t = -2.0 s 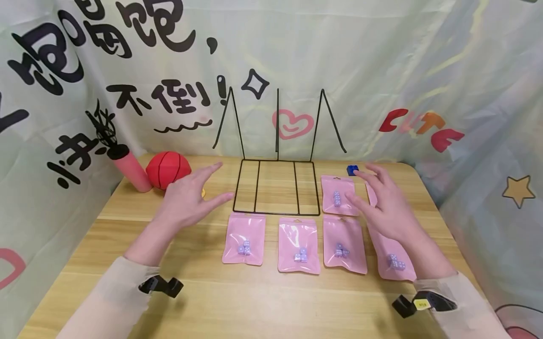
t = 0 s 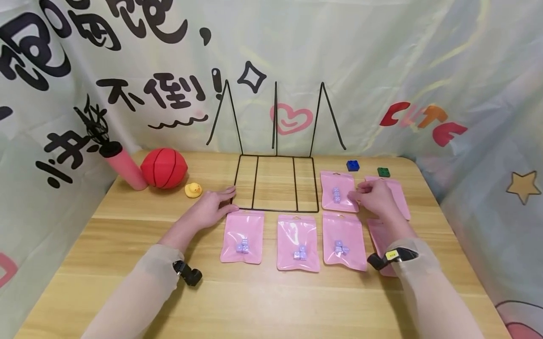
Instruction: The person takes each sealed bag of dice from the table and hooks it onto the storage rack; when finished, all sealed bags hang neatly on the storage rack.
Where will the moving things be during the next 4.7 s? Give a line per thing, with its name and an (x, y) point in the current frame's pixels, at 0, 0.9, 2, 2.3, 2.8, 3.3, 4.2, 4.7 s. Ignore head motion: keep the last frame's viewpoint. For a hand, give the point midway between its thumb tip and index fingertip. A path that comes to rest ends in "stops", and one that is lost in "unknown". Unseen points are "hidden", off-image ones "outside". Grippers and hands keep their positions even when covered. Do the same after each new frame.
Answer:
pink sealed bag of dice: (339, 192) (333, 190) (331, 188) (335, 189) (341, 183) (345, 181) (335, 184) (336, 184)

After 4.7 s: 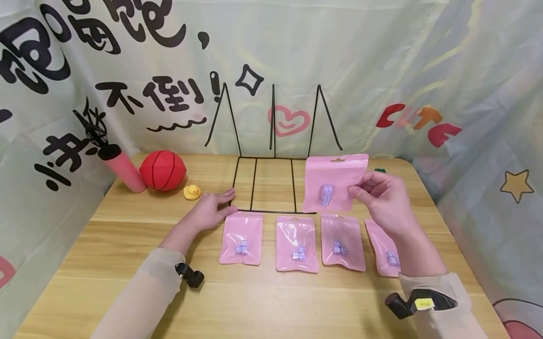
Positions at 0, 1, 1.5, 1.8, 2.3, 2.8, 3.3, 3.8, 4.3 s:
pink sealed bag of dice: (333, 185) (332, 167) (329, 154) (325, 147) (321, 138) (326, 134) stops
right hand: (354, 188) (350, 171) (347, 157) (344, 152) (339, 142) (345, 144) (371, 168) (405, 189) (412, 204)

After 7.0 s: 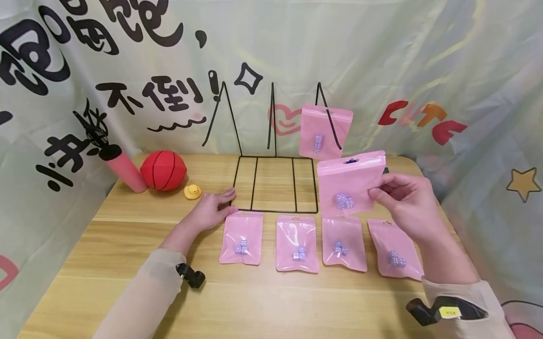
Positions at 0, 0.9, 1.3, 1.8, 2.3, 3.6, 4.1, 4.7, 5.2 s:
pink sealed bag of dice: (350, 184) (336, 171) (331, 161) (328, 152) (331, 146) stops
pink sealed bag of dice: (394, 250) (394, 250) (394, 250) (394, 250) (394, 250) (394, 250) (389, 249) (392, 246) (388, 237)
right hand: (375, 189) (357, 178) (350, 167) (346, 159) (352, 160) (412, 230) (421, 248) (421, 247) (419, 242)

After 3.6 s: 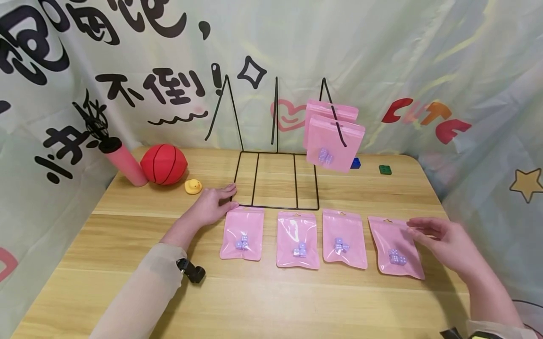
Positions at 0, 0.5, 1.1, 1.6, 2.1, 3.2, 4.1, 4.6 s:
pink sealed bag of dice: (395, 248) (395, 248) (398, 245) (396, 236) (393, 219) (340, 195) (291, 185) (275, 174)
right hand: (414, 229) (422, 247) (421, 246) (420, 241) (414, 227) (362, 198) (319, 189) (304, 179)

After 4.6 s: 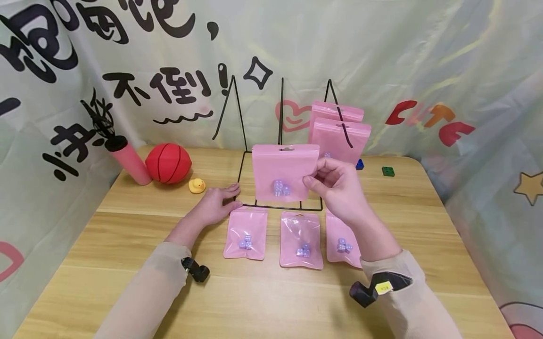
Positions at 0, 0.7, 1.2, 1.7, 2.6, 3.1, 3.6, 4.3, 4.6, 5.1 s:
pink sealed bag of dice: (284, 173) (279, 168) (279, 158) (280, 146) (280, 138) stops
right hand: (310, 179) (304, 174) (302, 164) (303, 152) (304, 153) (315, 166) (330, 189) (359, 204) (369, 210) (378, 224)

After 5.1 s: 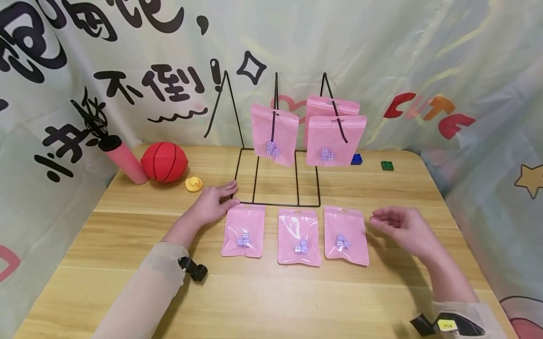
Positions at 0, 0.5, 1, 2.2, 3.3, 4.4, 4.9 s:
pink sealed bag of dice: (345, 236) (344, 238) (341, 237) (344, 221) (330, 192) (272, 181) (269, 166)
right hand: (376, 220) (372, 238) (367, 238) (368, 223) (350, 196) (303, 186) (298, 176)

